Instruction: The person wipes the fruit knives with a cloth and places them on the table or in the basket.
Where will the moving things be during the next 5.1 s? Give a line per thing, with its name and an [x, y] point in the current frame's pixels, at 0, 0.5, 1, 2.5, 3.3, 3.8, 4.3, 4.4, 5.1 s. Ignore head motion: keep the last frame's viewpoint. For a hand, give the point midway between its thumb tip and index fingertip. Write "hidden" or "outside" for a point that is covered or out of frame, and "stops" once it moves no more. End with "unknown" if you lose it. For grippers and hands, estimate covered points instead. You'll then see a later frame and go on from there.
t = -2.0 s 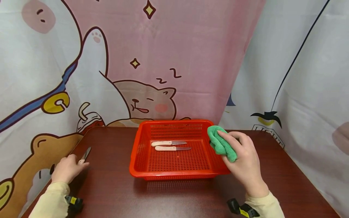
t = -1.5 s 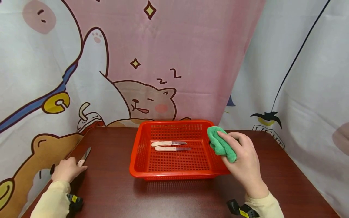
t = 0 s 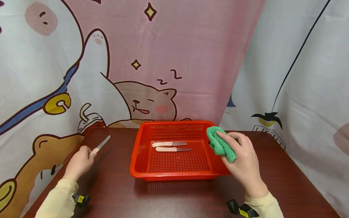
fruit knife with pale handle: [98, 149] [115, 135] [136, 128] [171, 145] [176, 142] [175, 142] [168, 138] [168, 138] [171, 139]
green cloth: [220, 144] [217, 141] [209, 138] [185, 144] [193, 139] [209, 132] [212, 132] [211, 133] [190, 143]
left hand: [95, 156] [115, 141] [139, 135] [177, 148] [179, 149] [178, 147] [171, 143] [170, 143] [173, 145]
right hand: [225, 143] [221, 141] [213, 138] [187, 144] [196, 139] [212, 131] [215, 130] [214, 131] [194, 142]

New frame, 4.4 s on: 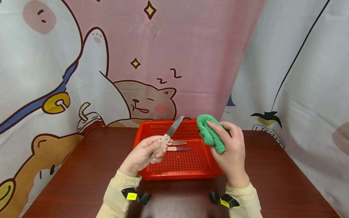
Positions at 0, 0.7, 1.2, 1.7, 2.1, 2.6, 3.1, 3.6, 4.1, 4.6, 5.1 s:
fruit knife with pale handle: [167, 137] [171, 138] [171, 147] [172, 147] [175, 144] [176, 143] [171, 141] [167, 138] [169, 138] [169, 142] [169, 147]
green cloth: [210, 133] [190, 143] [184, 145] [185, 145] [190, 143] [200, 137] [213, 132] [213, 133] [198, 139] [186, 145] [183, 146]
left hand: [170, 142] [173, 145] [173, 149] [176, 150] [178, 150] [179, 149] [173, 147] [170, 144] [171, 144] [173, 147] [174, 149]
right hand: [213, 131] [193, 142] [186, 146] [186, 145] [192, 143] [202, 137] [215, 130] [215, 131] [201, 139] [188, 145] [185, 147]

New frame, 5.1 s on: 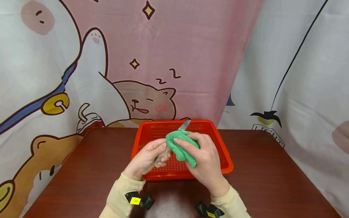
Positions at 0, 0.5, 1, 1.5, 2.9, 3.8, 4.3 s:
fruit knife with pale handle: [168, 148] [170, 148] [175, 144] [175, 143] [167, 136] [168, 134] [170, 135]
green cloth: [183, 147] [184, 146] [191, 142] [209, 133] [215, 133] [210, 136] [197, 141]
left hand: [173, 149] [174, 151] [178, 150] [178, 149] [173, 141] [170, 139] [167, 137]
right hand: [184, 147] [185, 146] [192, 141] [212, 132] [218, 132] [212, 134] [200, 141]

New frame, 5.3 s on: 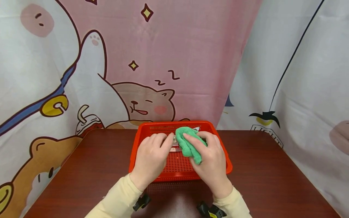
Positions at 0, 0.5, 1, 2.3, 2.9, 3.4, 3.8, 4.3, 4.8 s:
green cloth: [190, 144] [199, 138] [206, 136] [188, 146] [191, 144] [202, 138] [207, 137] [212, 134] [209, 137]
right hand: [191, 143] [202, 138] [209, 135] [191, 147] [194, 144] [205, 138] [210, 135] [216, 134] [212, 136]

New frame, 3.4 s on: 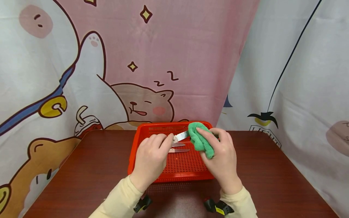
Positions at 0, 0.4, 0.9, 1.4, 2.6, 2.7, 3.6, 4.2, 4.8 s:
fruit knife with pale handle: [176, 139] [177, 139] [176, 139] [174, 137] [177, 139] [177, 139] [177, 138] [176, 131] [182, 132]
green cloth: [201, 139] [206, 137] [211, 135] [208, 137] [192, 144] [193, 144] [210, 138] [231, 142] [243, 149]
left hand: [175, 139] [174, 139] [174, 139] [173, 138] [177, 139] [178, 139] [176, 139] [175, 134] [182, 134]
right hand: [204, 138] [209, 136] [215, 134] [211, 136] [194, 144] [196, 144] [213, 137] [235, 141] [245, 148]

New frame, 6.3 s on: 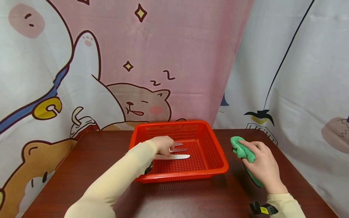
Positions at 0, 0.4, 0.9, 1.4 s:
green cloth: [243, 151] [240, 151] [236, 148] [234, 148]
left hand: [174, 155] [176, 147] [170, 139] [156, 136]

